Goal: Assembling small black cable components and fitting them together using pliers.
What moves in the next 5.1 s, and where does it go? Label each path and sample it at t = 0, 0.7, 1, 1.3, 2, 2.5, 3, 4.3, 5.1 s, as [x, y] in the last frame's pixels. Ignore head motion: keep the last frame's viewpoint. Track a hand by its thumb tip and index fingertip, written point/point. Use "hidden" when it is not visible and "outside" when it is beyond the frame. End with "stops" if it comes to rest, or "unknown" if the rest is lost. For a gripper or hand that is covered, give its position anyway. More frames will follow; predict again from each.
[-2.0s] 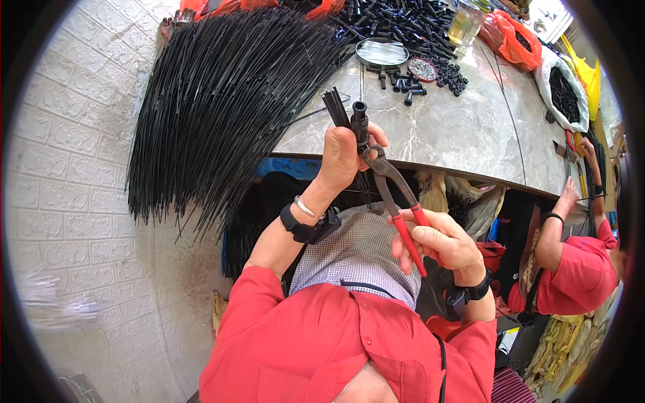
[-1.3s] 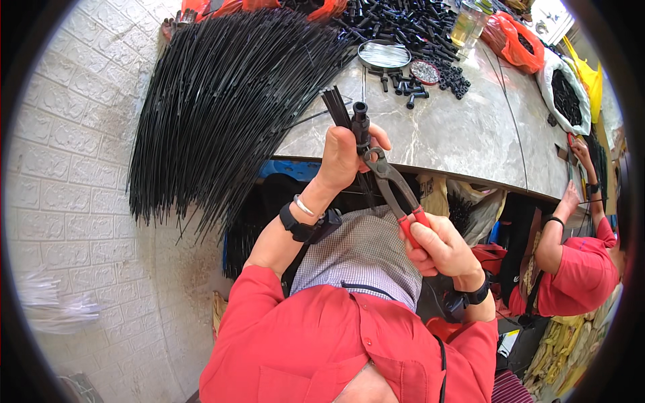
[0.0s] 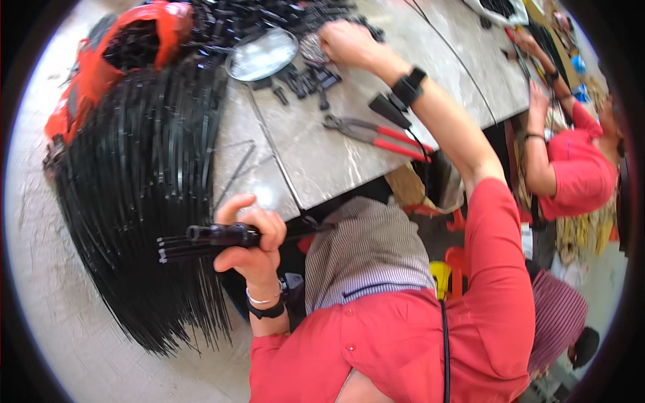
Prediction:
bundle of black umbrella ribs with runner: [242, 236] [259, 249] [259, 241] [253, 252] [265, 300] [314, 315] [329, 282] [303, 284] [306, 284]
left hand: [213, 272]/[249, 190] [239, 279]/[269, 206] [255, 269]/[277, 203] [254, 283]/[274, 211] [264, 335]/[272, 248] [320, 351]/[337, 266] [333, 322]/[350, 230] [297, 327]/[314, 214] unknown
right hand: [328, 46]/[328, 45] [329, 46]/[330, 47] [334, 50]/[334, 51] [325, 47]/[322, 47] [404, 180]/[398, 179] [431, 268]/[428, 269] [442, 235]/[451, 229] [337, 266]/[334, 244] [343, 270]/[342, 251]

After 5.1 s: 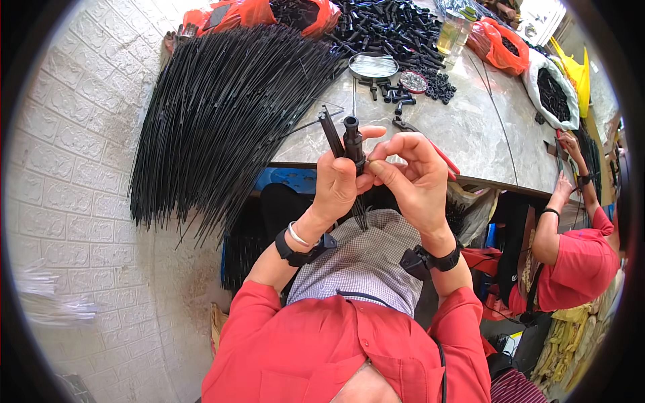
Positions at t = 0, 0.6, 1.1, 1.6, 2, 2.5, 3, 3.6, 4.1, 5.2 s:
bundle of black umbrella ribs with runner: [351, 160] [353, 160] [358, 157] [338, 153] [351, 181] [369, 186] [357, 190] [343, 194] [328, 200] [332, 165]
yellow and red woven sack of parts: [470, 210] [470, 210] [470, 210] [470, 210] [470, 210] [449, 218] [451, 217] [450, 220] [453, 211] [459, 201]
right hand: [378, 164]/[384, 146] [379, 163]/[384, 147] [382, 163]/[390, 147] [372, 163]/[382, 150] [379, 198]/[389, 190] [423, 232]/[438, 219] [444, 214]/[451, 209] [445, 205]/[448, 206] [423, 249]/[426, 242] [382, 188]/[384, 167]

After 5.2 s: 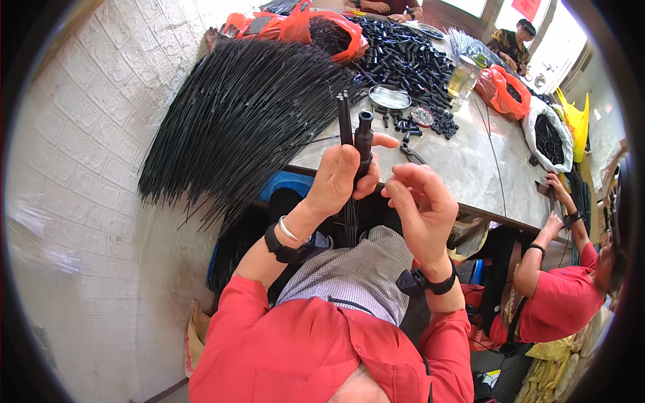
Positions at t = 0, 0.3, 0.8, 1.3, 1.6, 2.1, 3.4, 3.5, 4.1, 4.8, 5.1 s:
bundle of black umbrella ribs with runner: [355, 161] [321, 135] [324, 123] [368, 151] [358, 165] [347, 168] [358, 173] [359, 168] [284, 150] [366, 182] [433, 199]
red-handled pliers: [413, 156] [413, 156] [419, 170] [419, 217] [399, 220] [390, 218] [395, 223] [395, 219] [449, 166] [457, 169] [457, 169]
left hand: [348, 147]/[393, 146] [316, 130]/[350, 135] [323, 123]/[346, 139] [353, 142]/[390, 149] [338, 157]/[382, 164] [322, 165]/[374, 169] [351, 172]/[377, 181] [353, 163]/[380, 178] [217, 88]/[266, 78] [202, 133]/[224, 140] [284, 178]/[318, 173]
right hand: [391, 188]/[394, 171] [402, 172]/[407, 158] [421, 181]/[428, 173] [436, 236]/[415, 219] [422, 241]/[395, 230] [416, 238]/[394, 237] [411, 251]/[402, 250] [406, 250]/[402, 251] [451, 187]/[458, 174] [451, 219]/[446, 196] [503, 198]/[492, 194]

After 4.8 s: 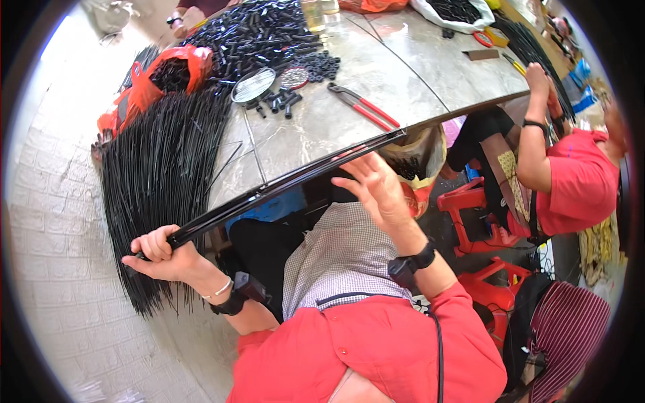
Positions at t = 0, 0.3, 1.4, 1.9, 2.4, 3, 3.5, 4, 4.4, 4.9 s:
bundle of black umbrella ribs with runner: [272, 188] [321, 177] [299, 257] [301, 235] [294, 216] [285, 211] [281, 212] [269, 205] [260, 195] [267, 197]
small black plastic ring cap: hidden hidden hidden hidden hidden hidden hidden hidden [343, 74] [385, 89]
left hand: [123, 260]/[136, 254] [192, 250]/[214, 223] [290, 210]/[288, 187] [297, 177]/[290, 164] [287, 166]/[288, 149] [282, 167]/[275, 146] [277, 164]/[272, 140] [262, 170]/[259, 151] [257, 167]/[251, 146] [258, 164]/[251, 143]
right hand: [369, 173]/[355, 147] [411, 113]/[393, 118] [299, 227]/[288, 229] [305, 201]/[305, 181] [302, 183]/[300, 173] [298, 177]/[293, 169] [290, 177]/[289, 165] [310, 135]/[303, 131] [342, 83]/[346, 79] [381, 83]/[382, 84]

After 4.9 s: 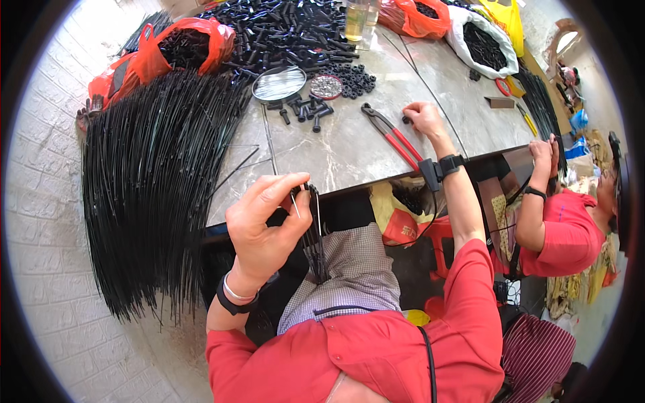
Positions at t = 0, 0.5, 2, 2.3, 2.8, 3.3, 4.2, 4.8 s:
bundle of black umbrella ribs with runner: [313, 237] [327, 237] [337, 253] [337, 251] [333, 257] [331, 258] [328, 257] [322, 263]
small black plastic ring cap: [406, 119] [403, 120] [418, 131] [420, 126] [418, 128] [417, 126] [418, 125] [405, 130]
left hand: [302, 195]/[304, 173] [314, 196]/[320, 173] [326, 205]/[334, 186] [327, 201]/[335, 180] [324, 200]/[330, 182] [321, 201]/[327, 183] [318, 203]/[324, 185] [315, 204]/[319, 187]
right hand: [404, 112]/[403, 112] [405, 124]/[402, 114] [420, 135]/[412, 127] [420, 130]/[416, 123] [418, 131]/[415, 124] [418, 129]/[415, 123] [418, 128]/[416, 123] [404, 134]/[404, 126]

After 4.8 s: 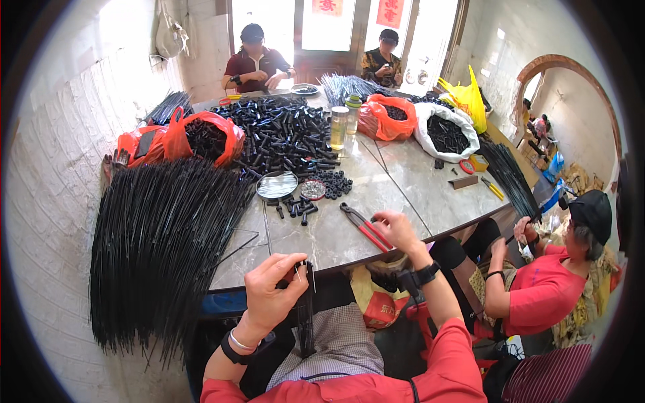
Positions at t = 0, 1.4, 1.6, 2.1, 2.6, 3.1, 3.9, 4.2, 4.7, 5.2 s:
bundle of black umbrella ribs with runner: [304, 312] [284, 366] [286, 369] [287, 374] [270, 365] [278, 327] [288, 323] [286, 320] [285, 317] [296, 327]
small black plastic ring cap: [374, 221] [341, 243] stops
yellow and red woven sack of parts: [380, 294] [380, 294] [380, 294] [380, 294] [380, 294] [380, 294] [386, 287] [389, 289] [387, 285] [377, 308]
left hand: [300, 269]/[303, 256] [359, 352]/[353, 332] [365, 362]/[353, 343] [359, 385]/[349, 360] [337, 365]/[328, 338] [244, 299]/[242, 282] [247, 298]/[242, 281] [244, 298]/[239, 280] [245, 295]/[239, 276] [286, 290]/[287, 275]
right hand: [375, 225]/[376, 219] [361, 246]/[361, 233] [339, 285]/[336, 276] [301, 282]/[297, 268] [288, 281]/[288, 278] [355, 301]/[350, 297] [377, 295]/[381, 293] [383, 276]/[386, 281] [371, 296]/[375, 295] [354, 286]/[351, 272]

